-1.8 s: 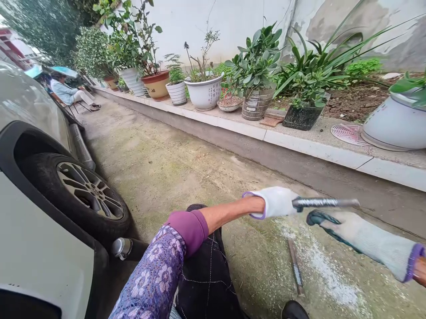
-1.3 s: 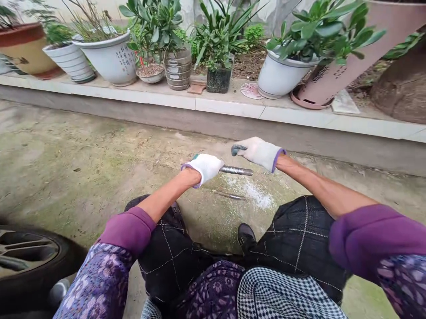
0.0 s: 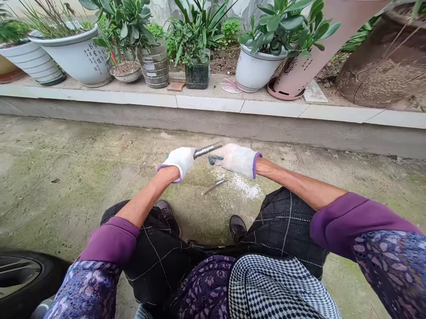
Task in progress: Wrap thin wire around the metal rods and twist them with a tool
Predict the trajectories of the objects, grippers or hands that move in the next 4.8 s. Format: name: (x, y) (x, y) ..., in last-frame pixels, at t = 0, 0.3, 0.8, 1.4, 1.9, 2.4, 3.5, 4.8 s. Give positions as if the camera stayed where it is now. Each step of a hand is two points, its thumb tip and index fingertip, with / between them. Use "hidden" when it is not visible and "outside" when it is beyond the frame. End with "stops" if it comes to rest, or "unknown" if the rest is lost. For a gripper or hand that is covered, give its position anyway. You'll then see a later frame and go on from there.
metal rod wrapped with shiny wire: (198, 152) (205, 162) (198, 155) (196, 153) (196, 150) (204, 164) (195, 151) (198, 155)
brownish metal rod: (214, 186) (213, 187) (213, 187) (206, 188) (204, 186) (203, 181) (203, 180) (208, 176)
left hand: (196, 162)/(195, 161) (200, 168)/(198, 167) (197, 163)/(196, 162) (196, 160)/(194, 159) (195, 157)/(195, 157) (201, 171)/(201, 171) (189, 157)/(190, 157) (195, 161)/(196, 161)
right hand: (214, 162)/(215, 165) (224, 147)/(221, 151) (217, 157)/(218, 160) (216, 157)/(215, 160) (218, 156)/(217, 161) (226, 145)/(222, 149) (218, 154)/(217, 157) (212, 166)/(212, 168)

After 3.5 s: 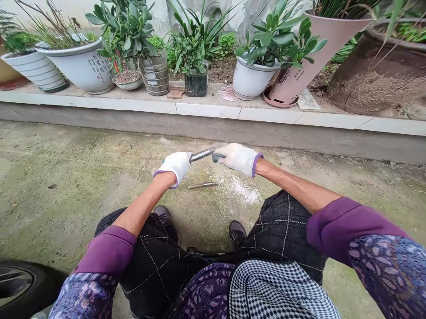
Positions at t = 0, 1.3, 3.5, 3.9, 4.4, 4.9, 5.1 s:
metal rod wrapped with shiny wire: (194, 157) (198, 161) hidden (184, 147) (192, 144) (198, 137) (188, 133)
brownish metal rod: (202, 185) (207, 181) hidden (204, 193) (216, 195) (230, 202) (224, 203)
right hand: (217, 159)/(216, 163) (212, 172)/(211, 174) (214, 157)/(212, 162) (210, 170)/(208, 174) (223, 155)/(219, 160) (233, 140)/(224, 141) (227, 149)/(218, 152)

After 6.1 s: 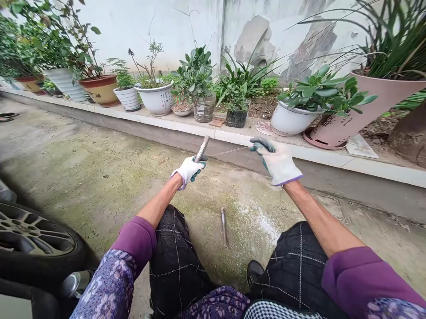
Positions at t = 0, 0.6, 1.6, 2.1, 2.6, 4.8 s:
metal rod wrapped with shiny wire: (198, 156) (199, 166) (221, 179) (221, 197) (232, 193) (239, 207)
brownish metal rod: (224, 228) (223, 226) (217, 235) (224, 232) (224, 230) (215, 245)
thin wire: (230, 152) hidden hidden hidden (278, 184) hidden
left hand: (206, 166)/(206, 160) (198, 171)/(195, 170) (223, 188)/(225, 169) (217, 205)/(218, 195) (228, 196)/(226, 201) (230, 209)/(231, 210)
right hand: (256, 145)/(250, 142) (232, 186)/(239, 196) (264, 159)/(263, 163) unknown

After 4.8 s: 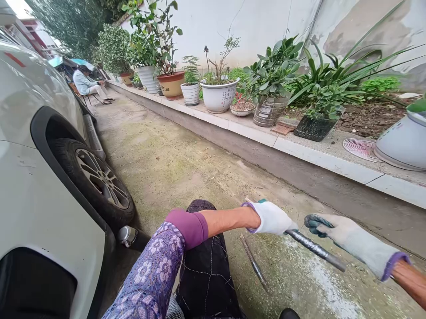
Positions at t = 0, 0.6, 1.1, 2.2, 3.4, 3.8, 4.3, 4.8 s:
metal rod wrapped with shiny wire: (297, 236) (288, 196) (299, 206) (288, 208) (296, 211) (290, 222) (304, 214) (295, 213)
brownish metal rod: (254, 263) (267, 258) (270, 254) (267, 255) (260, 261) (256, 261) (260, 261) (258, 256)
left hand: (283, 232)/(283, 234) (277, 197)/(275, 198) (289, 208)/(285, 205) (277, 203)/(278, 205) (287, 213)/(285, 212) (278, 213)/(278, 216) (309, 226)/(307, 218) (297, 220)/(293, 217)

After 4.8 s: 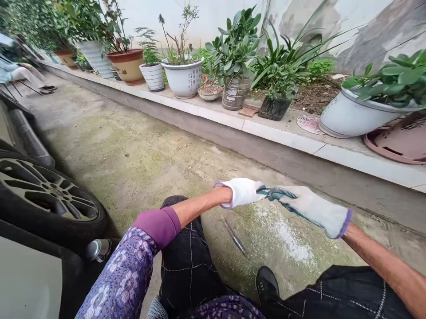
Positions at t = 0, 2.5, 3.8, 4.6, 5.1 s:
brownish metal rod: (234, 237) hidden (251, 217) (241, 220) (245, 222)
right hand: (275, 195)/(267, 194) (280, 193)/(275, 196) (294, 189)/(288, 192) unknown

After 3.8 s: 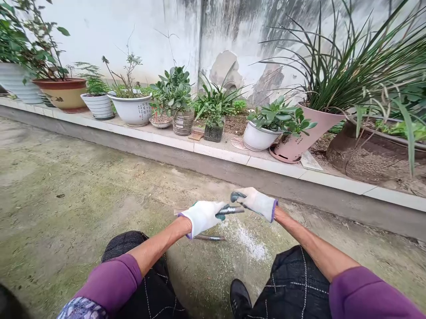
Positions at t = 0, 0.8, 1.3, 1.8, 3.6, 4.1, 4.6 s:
metal rod wrapped with shiny wire: (218, 211) (220, 209) (214, 207) (211, 191) (219, 214) (212, 203) (204, 194)
brownish metal rod: (209, 237) (201, 243) (206, 244) (200, 242) (223, 228) (217, 231) (218, 228)
left hand: (222, 220)/(224, 212) (222, 220)/(222, 214) (215, 210)/(214, 206) (212, 196)/(211, 193) (220, 222)/(221, 216) (212, 208)/(212, 206) unknown

